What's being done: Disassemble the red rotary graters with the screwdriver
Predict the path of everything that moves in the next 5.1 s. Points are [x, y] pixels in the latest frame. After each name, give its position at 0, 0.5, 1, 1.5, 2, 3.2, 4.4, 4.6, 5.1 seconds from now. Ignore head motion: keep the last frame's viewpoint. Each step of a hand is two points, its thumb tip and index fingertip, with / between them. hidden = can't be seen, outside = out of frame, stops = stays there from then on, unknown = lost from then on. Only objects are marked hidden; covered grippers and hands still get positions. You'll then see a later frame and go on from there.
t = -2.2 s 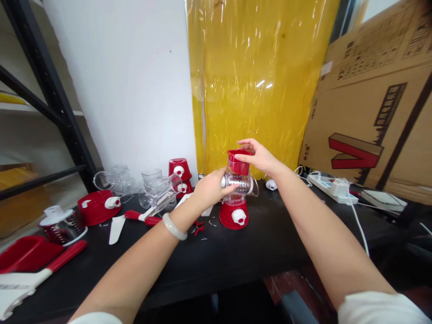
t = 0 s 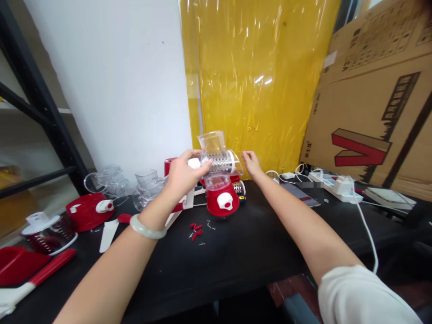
clear plastic grater housing: [217, 159] [236, 177] [237, 178] stops
red grater base with white knob: [222, 201] [235, 216] [234, 218] stops
perforated metal grater drum: [220, 163] [238, 181] [240, 182] [239, 183] [240, 183] [241, 184] [269, 176] [264, 173] hidden
white crank handle with red grip: [184, 200] [209, 209] [208, 209] [207, 208] [207, 209] [175, 224] [184, 209] [148, 234] [172, 225]
left hand: [209, 162]/[203, 155] [231, 181]/[224, 172] [229, 178]/[226, 172] [222, 176]/[220, 182] [221, 177]/[218, 183] [187, 179]/[186, 188] [189, 216]/[191, 206] [200, 211]/[199, 201] [234, 221]/[219, 190]
right hand: [242, 153]/[241, 155] [252, 177]/[254, 172] [246, 194]/[240, 186] [245, 192]/[242, 187] [245, 192]/[242, 187] [245, 193]/[244, 187] [279, 169]/[277, 176] [268, 166]/[269, 173] unknown

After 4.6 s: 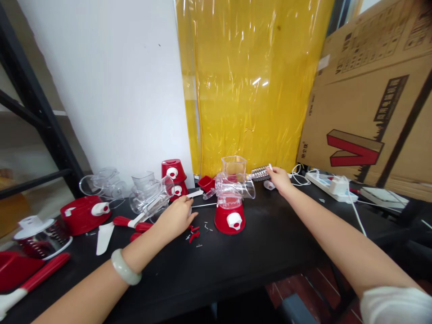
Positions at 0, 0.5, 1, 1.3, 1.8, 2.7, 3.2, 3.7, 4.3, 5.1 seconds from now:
clear plastic grater housing: [233, 183] [233, 183] [233, 183] [233, 183] [232, 185] [231, 185] [232, 186] [232, 186] [232, 185] [247, 174]
perforated metal grater drum: [261, 174] hidden hidden hidden hidden hidden hidden hidden hidden [227, 191]
white crank handle with red grip: [143, 236] [167, 227] stops
left hand: [196, 212]/[196, 203] [230, 223]/[215, 191] [236, 217]/[227, 192] [236, 214]/[226, 192] [234, 211]/[229, 195] [232, 210]/[225, 197] [220, 208]/[229, 200] [218, 208]/[230, 196] stops

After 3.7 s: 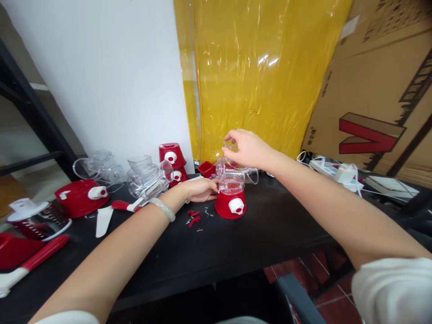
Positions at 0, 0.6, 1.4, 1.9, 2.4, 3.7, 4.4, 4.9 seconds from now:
clear plastic grater housing: [234, 172] [233, 171] [250, 159] [262, 179] [259, 179] [262, 172] stops
red grater base with white knob: [231, 204] [231, 204] [230, 200] [230, 200] [231, 200] [203, 158] [161, 131] [163, 135]
left hand: [218, 194]/[231, 182] [221, 195]/[233, 183] [218, 194]/[230, 181] [226, 203]/[229, 179] [232, 217]/[228, 176] [193, 144]/[207, 154] [163, 137]/[167, 130] [165, 143]/[169, 134]
right hand: [224, 150]/[225, 143] [224, 151]/[222, 143] [249, 138]/[242, 128] [257, 165]/[255, 158] [253, 166]/[254, 158] [205, 165]/[200, 132] [162, 136]/[164, 115] [164, 143]/[166, 123]

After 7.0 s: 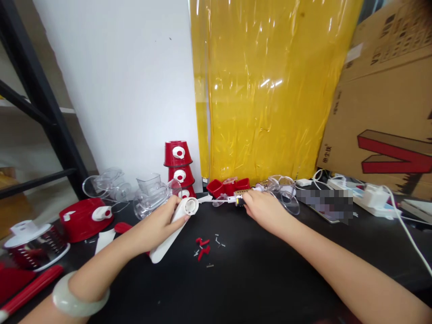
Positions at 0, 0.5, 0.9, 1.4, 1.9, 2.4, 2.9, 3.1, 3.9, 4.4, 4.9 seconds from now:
white crank handle with red grip: [173, 229] [171, 227] [175, 228] [175, 227] [175, 230] [173, 225] [171, 224] [166, 220] [168, 223] [171, 227] [169, 222]
black and yellow screwdriver: [238, 201] [249, 195] [247, 199] [246, 200] [246, 205] [243, 207] [245, 202] [239, 202] [239, 203] [242, 199] [240, 205]
left hand: [189, 215]/[185, 212] [186, 210]/[183, 204] [189, 211]/[184, 205] [187, 210]/[183, 203] [187, 213]/[183, 206] [181, 210]/[176, 201] [180, 207]/[173, 199] [176, 205]/[169, 197] [178, 207]/[172, 200] [182, 209]/[178, 205] [179, 207]/[174, 200]
right hand: [249, 204]/[246, 203] [263, 197]/[251, 192] [260, 199]/[249, 195] [259, 201]/[249, 195] [257, 206]/[248, 195] [248, 211]/[254, 209] [254, 203]/[255, 195] [247, 208]/[247, 197] [250, 206]/[245, 196] [258, 200]/[253, 197] [249, 212]/[256, 210]

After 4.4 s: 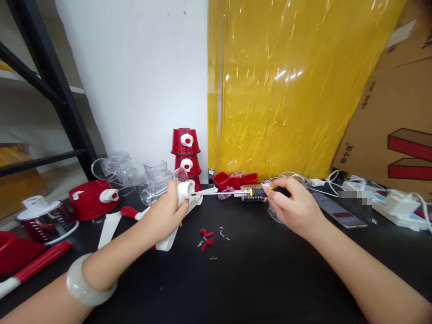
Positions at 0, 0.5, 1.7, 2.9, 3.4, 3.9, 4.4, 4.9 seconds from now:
right hand: [269, 194]/[265, 191] [258, 207]/[265, 205] [265, 201]/[265, 195] [256, 203]/[263, 201] [257, 203]/[259, 200] [257, 205]/[257, 195] [263, 201]/[260, 188] [262, 204]/[258, 191]

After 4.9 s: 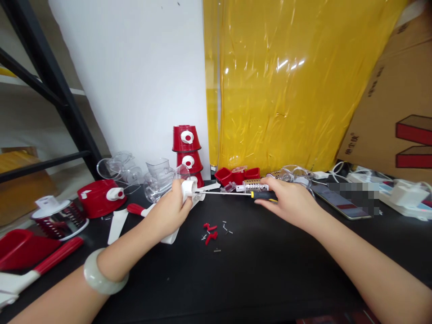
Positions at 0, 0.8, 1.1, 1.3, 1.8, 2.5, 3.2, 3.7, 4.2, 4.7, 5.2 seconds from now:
right hand: [264, 198]/[260, 185] [265, 198]/[260, 194] [264, 199]/[260, 187] [263, 197]/[257, 189] [262, 200]/[254, 187] [260, 204]/[258, 199] [257, 203]/[256, 198] [258, 202]/[264, 197] [259, 201]/[261, 198] [259, 201]/[262, 196] [261, 198]/[263, 194]

